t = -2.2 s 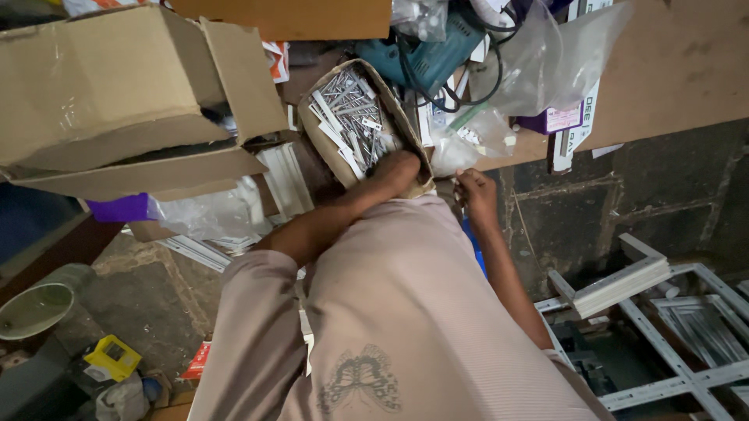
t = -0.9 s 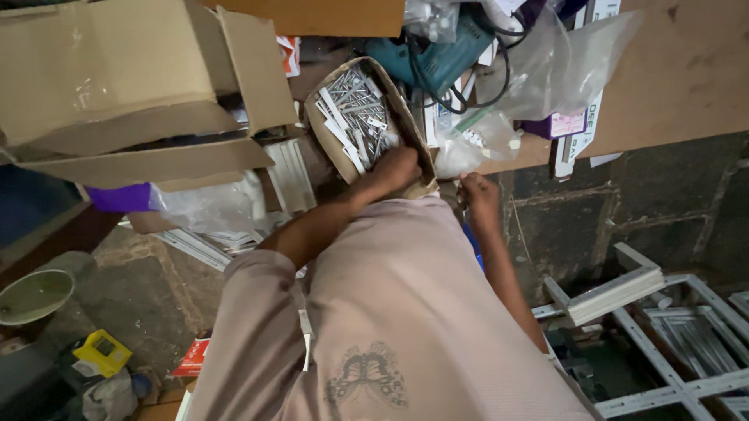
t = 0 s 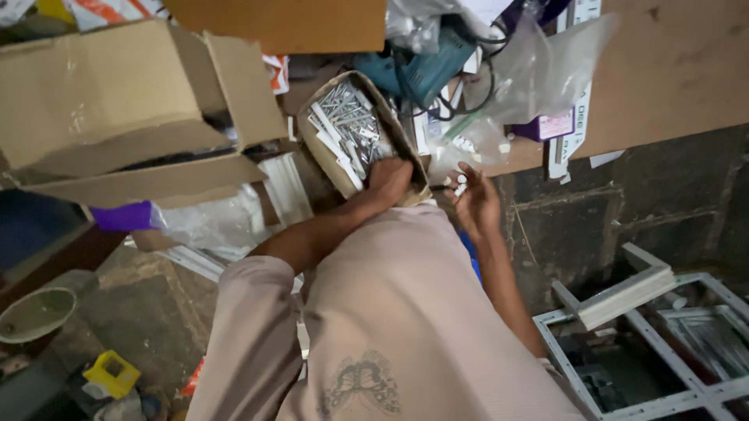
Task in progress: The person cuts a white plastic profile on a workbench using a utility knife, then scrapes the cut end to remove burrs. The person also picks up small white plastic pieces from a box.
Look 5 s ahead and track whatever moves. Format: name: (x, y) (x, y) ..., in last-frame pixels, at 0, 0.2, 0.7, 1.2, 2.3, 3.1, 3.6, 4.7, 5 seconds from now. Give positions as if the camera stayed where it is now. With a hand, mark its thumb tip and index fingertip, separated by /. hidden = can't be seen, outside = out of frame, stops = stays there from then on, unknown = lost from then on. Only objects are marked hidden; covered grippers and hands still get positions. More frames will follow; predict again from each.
bunch of small white plastic pieces: (458, 184) (459, 177) (450, 178) (447, 176) (450, 182) hidden hidden (441, 177) (437, 180)
left hand: (408, 176)/(403, 176) (402, 180)/(400, 179) (407, 180)/(404, 181) (406, 179)/(405, 181) (413, 168)/(409, 170) (447, 214)/(460, 199) (436, 216)/(449, 204) (355, 110)/(356, 96) (340, 111)/(329, 86)
right hand: (482, 173)/(461, 166) (479, 184)/(464, 159) (454, 184)/(449, 167) (458, 177)/(450, 168) (467, 175)/(454, 171) (441, 164)/(416, 168) (445, 170)/(428, 170) (451, 160)/(440, 162) (446, 164)/(435, 166)

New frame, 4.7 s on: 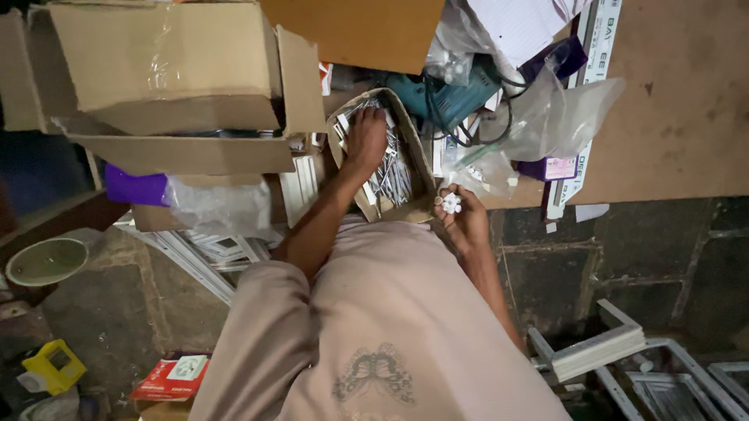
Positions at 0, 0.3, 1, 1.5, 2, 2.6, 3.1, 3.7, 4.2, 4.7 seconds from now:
bunch of small white plastic pieces: (451, 203) (447, 205) (434, 214) stops
left hand: (378, 128)/(381, 116) (364, 127)/(357, 103) (434, 191)/(427, 180) (425, 179)/(417, 155) (422, 178)/(406, 141) (415, 197)/(409, 159) (383, 158)/(383, 149) (387, 179)/(397, 174) (376, 175)/(375, 176) (378, 177)/(377, 178)
right hand: (462, 189)/(452, 189) (457, 191)/(447, 192) (440, 194)/(426, 203) stops

